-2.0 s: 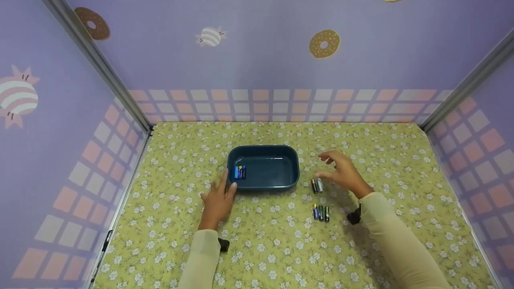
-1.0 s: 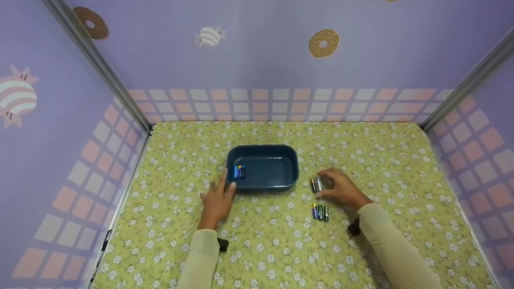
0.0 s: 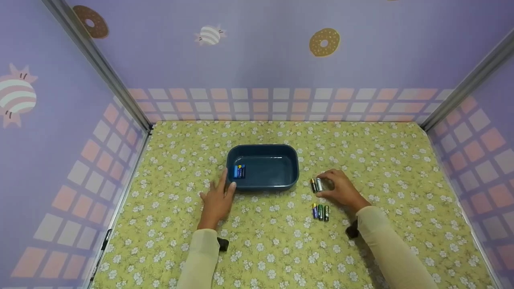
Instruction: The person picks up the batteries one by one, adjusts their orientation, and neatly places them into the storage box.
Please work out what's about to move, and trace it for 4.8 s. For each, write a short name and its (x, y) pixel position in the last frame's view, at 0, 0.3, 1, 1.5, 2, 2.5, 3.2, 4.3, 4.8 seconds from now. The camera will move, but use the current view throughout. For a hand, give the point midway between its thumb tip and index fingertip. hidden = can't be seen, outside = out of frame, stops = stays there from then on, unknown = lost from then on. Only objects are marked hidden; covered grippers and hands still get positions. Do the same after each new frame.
silver-white battery: (320, 185) (319, 185) (318, 181) (310, 171) (296, 164) (278, 159) (254, 157) (248, 166) (248, 169)
right hand: (313, 183) (313, 183) (313, 179) (304, 170) (291, 163) (272, 157) (249, 156) (243, 165) (243, 168)

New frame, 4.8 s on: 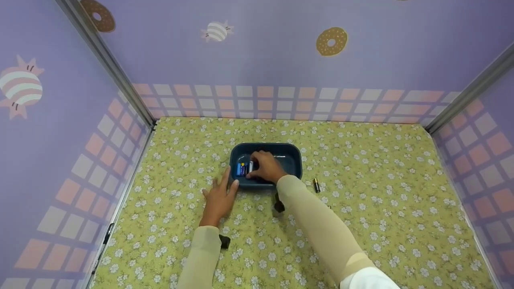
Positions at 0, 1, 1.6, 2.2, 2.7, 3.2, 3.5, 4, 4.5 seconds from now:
right hand: (246, 166) (245, 166) (251, 150) (295, 146) (319, 173) (324, 196) (325, 208) (323, 212) (324, 212)

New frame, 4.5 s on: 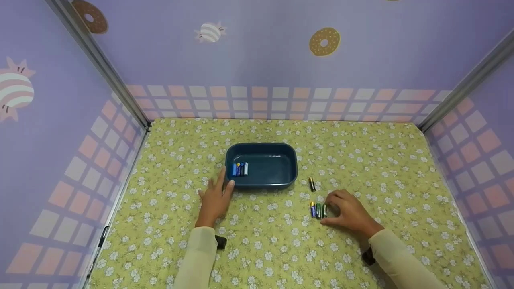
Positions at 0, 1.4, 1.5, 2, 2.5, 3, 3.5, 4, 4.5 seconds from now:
black and green battery: (324, 210) (298, 185) (295, 181) (276, 166) (259, 160) (252, 161) (251, 164) stops
right hand: (319, 211) (293, 184) (290, 181) (271, 167) (255, 160) (248, 161) (247, 164) stops

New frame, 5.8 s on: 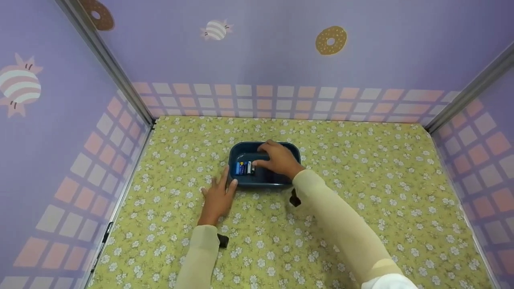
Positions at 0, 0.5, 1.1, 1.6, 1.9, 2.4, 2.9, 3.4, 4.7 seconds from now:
dark green battery: hidden (322, 211) (322, 211) (322, 211) (322, 211) (322, 211) (322, 211) (322, 210) (317, 193)
right hand: (253, 155) (275, 143) (306, 149) (321, 169) (321, 182) (317, 199) (315, 208) (315, 210) (310, 192)

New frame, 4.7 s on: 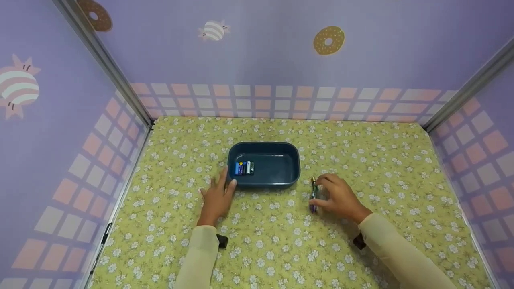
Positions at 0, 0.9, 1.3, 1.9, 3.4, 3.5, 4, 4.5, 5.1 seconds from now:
dark green battery: (316, 193) (283, 163) (269, 158) (257, 160) (256, 166) stops
right hand: (309, 191) (279, 163) (264, 158) (253, 159) (251, 166) (250, 166) (253, 160) (269, 148) (303, 150)

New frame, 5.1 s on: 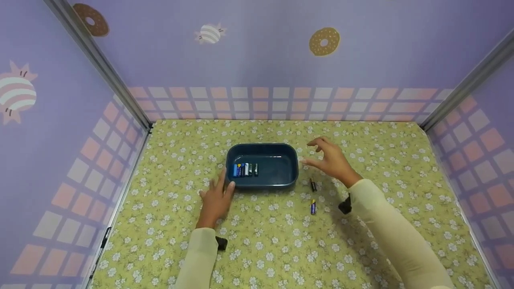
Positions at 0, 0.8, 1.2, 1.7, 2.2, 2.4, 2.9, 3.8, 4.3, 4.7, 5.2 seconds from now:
black and gold battery: (313, 185) (313, 185) (313, 185) (314, 184) (314, 184) (313, 183) (308, 173) (283, 158) (267, 160) (261, 163) (259, 166)
right hand: (301, 151) (310, 179) (308, 183) (308, 184) (308, 184) (308, 182) (304, 173) (278, 158) (262, 159) (257, 163) (255, 168)

